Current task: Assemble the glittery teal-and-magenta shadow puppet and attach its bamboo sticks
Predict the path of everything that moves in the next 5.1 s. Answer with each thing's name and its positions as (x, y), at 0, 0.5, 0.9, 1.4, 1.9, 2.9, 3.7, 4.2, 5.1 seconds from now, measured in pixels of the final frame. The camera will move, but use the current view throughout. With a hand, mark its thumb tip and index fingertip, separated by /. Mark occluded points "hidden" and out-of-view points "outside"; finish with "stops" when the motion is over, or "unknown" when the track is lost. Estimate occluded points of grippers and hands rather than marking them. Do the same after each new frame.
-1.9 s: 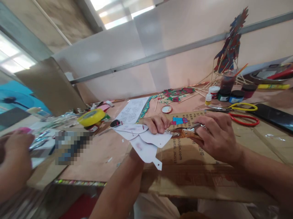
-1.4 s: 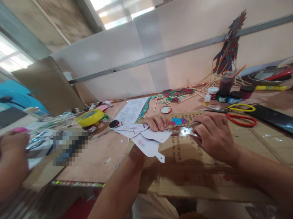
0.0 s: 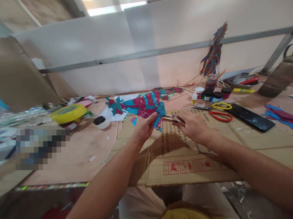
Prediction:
metal hole punch pliers: (175, 120) (175, 121) (176, 123) (175, 126) (195, 97) (185, 110) (185, 109) (181, 114) (181, 114)
teal-and-magenta puppet body: (143, 105) (139, 111) (141, 115) (141, 103) (162, 117) (166, 140) stops
small teal-and-magenta puppet sleeve piece: (168, 117) (168, 117) (168, 117) (168, 117) (168, 117) (168, 117) (170, 117) (155, 109) (158, 113)
left hand: (159, 112)/(154, 107) (163, 119)/(159, 115) (164, 126)/(160, 120) (158, 112)/(153, 110) (169, 131)/(168, 122) (156, 122)/(151, 127) (168, 123)/(167, 116) (161, 106)/(157, 105) (166, 114)/(164, 115)
right hand: (174, 123)/(176, 121) (184, 128)/(175, 124) (185, 129)/(178, 126) (186, 129)/(177, 125) (188, 106)/(189, 107) (182, 116)/(182, 117) (184, 114)/(184, 116) (182, 118)/(180, 118) (189, 116)/(182, 112)

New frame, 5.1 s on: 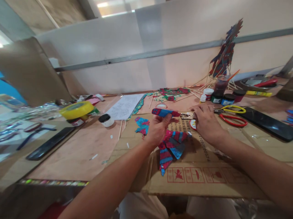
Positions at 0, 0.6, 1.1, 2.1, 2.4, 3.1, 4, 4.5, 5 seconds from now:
metal hole punch pliers: (189, 116) (189, 118) (189, 117) (194, 124) (194, 124) (190, 118) (187, 120) (188, 118) (193, 112)
small teal-and-magenta puppet sleeve piece: (165, 113) (168, 116) (167, 117) (169, 133) (169, 133) (168, 118) (167, 121) (164, 110) (168, 111)
left hand: (174, 114)/(171, 115) (176, 119)/(170, 118) (175, 119)/(169, 118) (172, 135)/(170, 134) (172, 134)/(170, 133) (178, 122)/(169, 121) (179, 124)/(174, 122) (173, 117)/(170, 113) (171, 120)/(170, 116)
right hand: (197, 118)/(190, 113) (197, 117)/(191, 112) (197, 114)/(192, 111) (197, 113)/(196, 112) (195, 114)/(195, 113) (198, 115)/(195, 117) (195, 121)/(192, 115) (195, 121)/(191, 114) (201, 118)/(195, 113)

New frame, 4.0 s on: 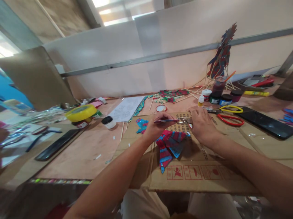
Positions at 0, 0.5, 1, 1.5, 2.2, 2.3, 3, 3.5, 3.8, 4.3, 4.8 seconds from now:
metal hole punch pliers: (185, 120) (186, 118) (191, 112) (190, 113) (190, 116) (190, 116) (189, 117) (188, 117) (188, 118) (187, 119) (187, 121)
small teal-and-magenta puppet sleeve piece: (165, 121) (162, 111) (166, 112) (168, 115) (172, 119) (172, 120) (173, 121) (174, 120) (174, 120) (174, 122) (167, 118)
left hand: (177, 124)/(172, 122) (171, 118)/(168, 114) (170, 120)/(169, 117) (173, 117)/(172, 119) (176, 122)/(178, 122) (176, 123)/(179, 122) (175, 124)/(179, 121) (172, 123)/(179, 119) (171, 122)/(178, 119) (170, 123)/(179, 120) (170, 121)/(167, 115)
right hand: (193, 121)/(190, 115) (193, 122)/(189, 115) (198, 118)/(193, 114) (197, 117)/(193, 113) (198, 114)/(195, 112) (198, 114)/(195, 111) (198, 114)/(194, 110) (199, 113)/(194, 110) (199, 114)/(194, 111) (195, 117)/(193, 113) (191, 128)/(188, 127)

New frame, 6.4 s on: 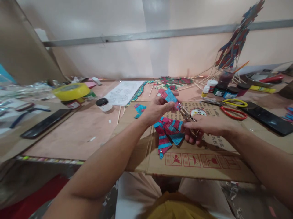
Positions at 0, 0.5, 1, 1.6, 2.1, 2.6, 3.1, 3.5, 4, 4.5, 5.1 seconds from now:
small teal-and-magenta puppet sleeve piece: (169, 97) (170, 98) (171, 98) (171, 101) (171, 98) (171, 98) (171, 99) (165, 101) (165, 101) (168, 96) (168, 97)
left hand: (176, 103)/(179, 97) (176, 102)/(179, 97) (175, 100)/(179, 98) (176, 98)/(178, 101) (178, 103)/(180, 99) (176, 102)/(179, 99) (177, 102)/(180, 99) (178, 99)/(177, 103) (179, 99)/(178, 103) (178, 104)/(178, 97) (176, 107)/(177, 96)
right hand: (181, 127)/(187, 136) (181, 126)/(186, 141) (182, 124)/(176, 135) (182, 125)/(184, 146) (181, 126)/(186, 141) (184, 126)/(180, 135) (183, 126)/(182, 135) (184, 123)/(185, 135) (184, 123)/(187, 135) (184, 125)/(187, 135) (176, 124)/(191, 132)

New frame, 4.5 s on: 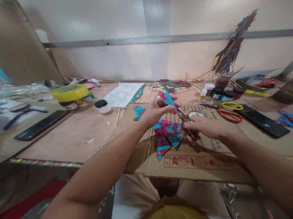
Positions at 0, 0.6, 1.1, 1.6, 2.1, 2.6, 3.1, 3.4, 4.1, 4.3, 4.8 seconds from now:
metal hole punch pliers: (184, 117) (184, 117) (182, 119) (184, 117) (185, 115) (185, 117) (188, 112) (188, 113) (189, 114) (189, 114) (184, 124)
small teal-and-magenta puppet sleeve piece: (168, 99) (170, 99) (171, 101) (173, 101) (171, 105) (173, 106) (168, 103) (167, 107) (167, 112) stops
left hand: (176, 107)/(177, 100) (175, 109)/(176, 99) (172, 113)/(175, 98) (175, 110)/(177, 100) (177, 112)/(172, 112) (178, 114)/(173, 113) (174, 108)/(169, 109) (172, 112)/(167, 112) unknown
right hand: (182, 128)/(186, 137) (175, 126)/(189, 134) (174, 126)/(182, 133) (185, 125)/(180, 122) (194, 123)/(188, 115) (193, 121)/(189, 110) (195, 118)/(189, 107) (195, 120)/(188, 110) (193, 120)/(186, 116) (194, 120)/(187, 117) (185, 125)/(175, 120)

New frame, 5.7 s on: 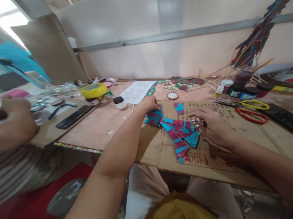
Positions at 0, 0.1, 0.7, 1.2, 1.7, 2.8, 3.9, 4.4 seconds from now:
metal hole punch pliers: (199, 122) (202, 117) (204, 112) (205, 107) (207, 106) (215, 110) (205, 108) (203, 110)
small teal-and-magenta puppet sleeve piece: (156, 113) (157, 112) (168, 89) (186, 99) (188, 100) (198, 119) (191, 104) (189, 103)
left hand: (159, 111)/(157, 107) (160, 111)/(159, 107) (169, 87)/(167, 88) (186, 100)/(179, 98) (188, 103)/(188, 100) (196, 127)/(205, 120) (191, 106)/(193, 106) (191, 106)/(189, 106)
right hand: (198, 123)/(186, 119) (202, 120)/(191, 115) (204, 116)/(197, 110) (211, 111)/(205, 104) (214, 107)/(208, 99) (218, 104)/(212, 96) (209, 108)/(205, 109) (206, 112)/(202, 109)

